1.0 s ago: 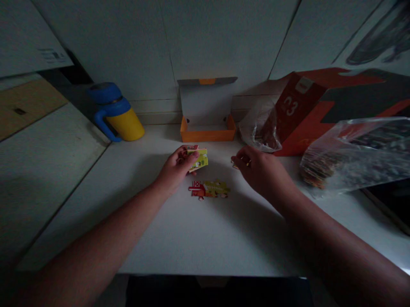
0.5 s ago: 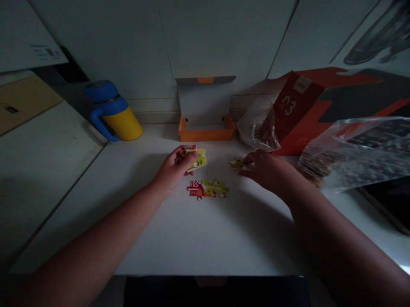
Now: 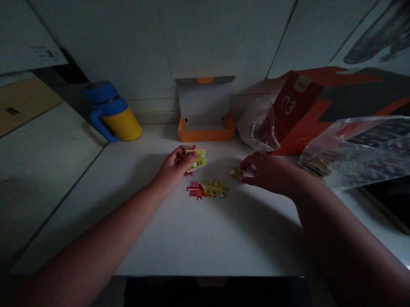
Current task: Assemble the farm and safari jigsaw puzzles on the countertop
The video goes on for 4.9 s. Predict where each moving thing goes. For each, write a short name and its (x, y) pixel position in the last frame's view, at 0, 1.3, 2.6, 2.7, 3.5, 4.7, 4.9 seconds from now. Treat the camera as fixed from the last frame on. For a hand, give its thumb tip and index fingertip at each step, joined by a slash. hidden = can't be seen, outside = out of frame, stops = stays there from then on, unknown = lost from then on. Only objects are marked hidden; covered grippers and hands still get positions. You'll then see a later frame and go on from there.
green edge jigsaw piece: (198, 158) (209, 201) (219, 171) (217, 173) (230, 197) (234, 195) (233, 183)
left hand: (196, 154)/(195, 150) (194, 149)/(194, 152) stops
right hand: (244, 179)/(243, 170) (211, 199)/(212, 195) (222, 165)/(221, 165) (221, 170)/(220, 171) (226, 202)/(220, 183) (245, 206)/(233, 188) (241, 193)/(231, 179)

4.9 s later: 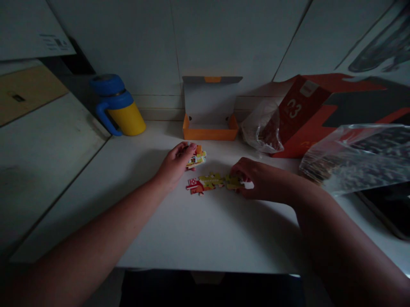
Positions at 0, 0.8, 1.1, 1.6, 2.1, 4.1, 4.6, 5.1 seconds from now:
stack of jigsaw pieces: (196, 156) (196, 157) (196, 157) (195, 154) (195, 155) (185, 150) (184, 149) (188, 152)
joined red and green puzzle section: (204, 183) (199, 182) (196, 184) (192, 180) (191, 176) stops
green edge jigsaw piece: (234, 182) (222, 179) (219, 180) (213, 182) (215, 175) stops
red and orange farmer jigsaw piece: (199, 151) (198, 151) (198, 151) (197, 148) (197, 149) (184, 143) (182, 142) (189, 145)
left hand: (196, 145)/(194, 150) (196, 145)/(194, 150) (197, 145)/(194, 151) (195, 143)/(192, 149) (194, 144)/(192, 150) (177, 134)/(183, 142) (175, 132)/(184, 141) (183, 136)/(189, 144)
right hand: (242, 192)/(233, 178) (232, 184)/(216, 179) (231, 186)/(215, 184) (222, 191)/(214, 186) (243, 175)/(239, 163) unknown

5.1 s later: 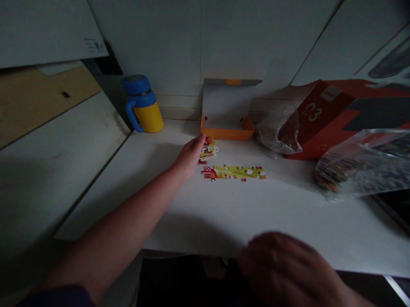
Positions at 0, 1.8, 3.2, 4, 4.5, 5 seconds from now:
red and orange farmer jigsaw piece: (209, 142) (224, 146) (213, 186) stops
right hand: (250, 262)/(229, 245) (225, 148)/(228, 141) (218, 182)/(222, 181) (214, 195)/(213, 185) (216, 192)/(209, 187) (217, 192)/(210, 187)

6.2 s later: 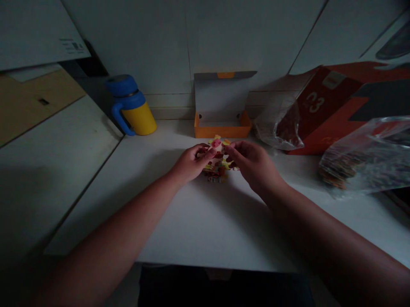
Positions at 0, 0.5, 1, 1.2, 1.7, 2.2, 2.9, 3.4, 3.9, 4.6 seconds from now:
stack of jigsaw pieces: (209, 156) (202, 152) (203, 153) (203, 153) (203, 154) (203, 154) (209, 157) (204, 151) (208, 155) (212, 157)
yellow and red jigsaw piece: (220, 145) (234, 174) (231, 175) (230, 176) (230, 175) (230, 176) (234, 175) stops
pink cow jigsaw piece: hidden (203, 146) (205, 148) (204, 148) (205, 149) (205, 149) (222, 153) (240, 145) (247, 176) (245, 176)
pink spotted jigsaw piece: hidden hidden hidden hidden hidden hidden (210, 155) (206, 147) (209, 148) (212, 151)
left hand: (216, 149)/(214, 153) (202, 136)/(203, 144) (204, 137)/(204, 145) (204, 138)/(204, 145) (204, 138)/(204, 145) (204, 139)/(204, 145) (225, 164)/(216, 148) (216, 153)/(209, 148) (217, 152)/(212, 148) (220, 156)/(215, 152)
right hand: (227, 145)/(228, 151) (239, 167)/(235, 170) (234, 165)/(230, 167) (234, 168)/(232, 165) (233, 184)/(234, 171) (232, 182)/(234, 171) (220, 160)/(221, 147) (246, 145)/(246, 141) (253, 172)/(254, 172) (252, 174)/(256, 172)

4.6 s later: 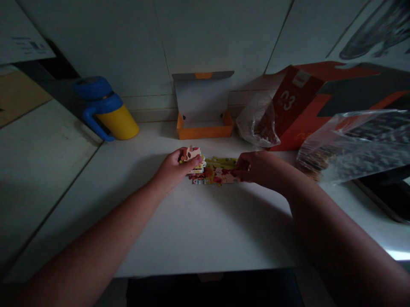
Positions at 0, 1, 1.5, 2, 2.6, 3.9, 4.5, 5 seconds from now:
stack of jigsaw pieces: (193, 159) (193, 160) (200, 170) (199, 165) (193, 160) stops
pink spotted jigsaw piece: (193, 153) (194, 154) (207, 167) (215, 155) (256, 175) (252, 172) stops
teal and brown jigsaw piece: hidden hidden hidden (202, 162) (193, 156) stops
left hand: (201, 158)/(197, 154) (202, 158)/(198, 154) (218, 180)/(212, 166) (212, 173)/(205, 161) (204, 162)/(197, 158) stops
right hand: (236, 173)/(240, 171) (231, 182)/(228, 175) (212, 169)/(216, 166) (221, 154)/(225, 156) (255, 169)/(246, 171) (245, 181)/(244, 171) stops

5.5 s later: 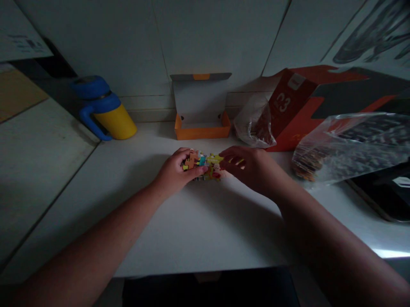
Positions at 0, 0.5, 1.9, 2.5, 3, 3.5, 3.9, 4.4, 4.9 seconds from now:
stack of jigsaw pieces: (194, 163) (198, 168) (185, 159) (185, 159) (191, 161) (194, 167) (193, 162) (186, 157) (186, 158)
teal and brown jigsaw piece: (196, 159) (205, 162) (199, 187) stops
lime green jigsaw piece: hidden (195, 169) (182, 154) (181, 154) (190, 159) (200, 162) (213, 149) (216, 183) (215, 184)
left hand: (206, 169)/(200, 159) (212, 177)/(205, 164) (196, 155)/(191, 152) (196, 155)/(191, 153) (205, 165)/(199, 157) (209, 177)/(204, 162) (205, 167)/(199, 158) (196, 155)/(189, 151) (198, 157)/(191, 153)
right hand: (223, 166)/(222, 161) (215, 160)/(220, 162) (207, 196)/(203, 182) (204, 201)/(201, 185) (208, 175)/(207, 160) (210, 174)/(209, 159) (220, 152)/(222, 156) (225, 179)/(222, 178) (224, 181)/(225, 181)

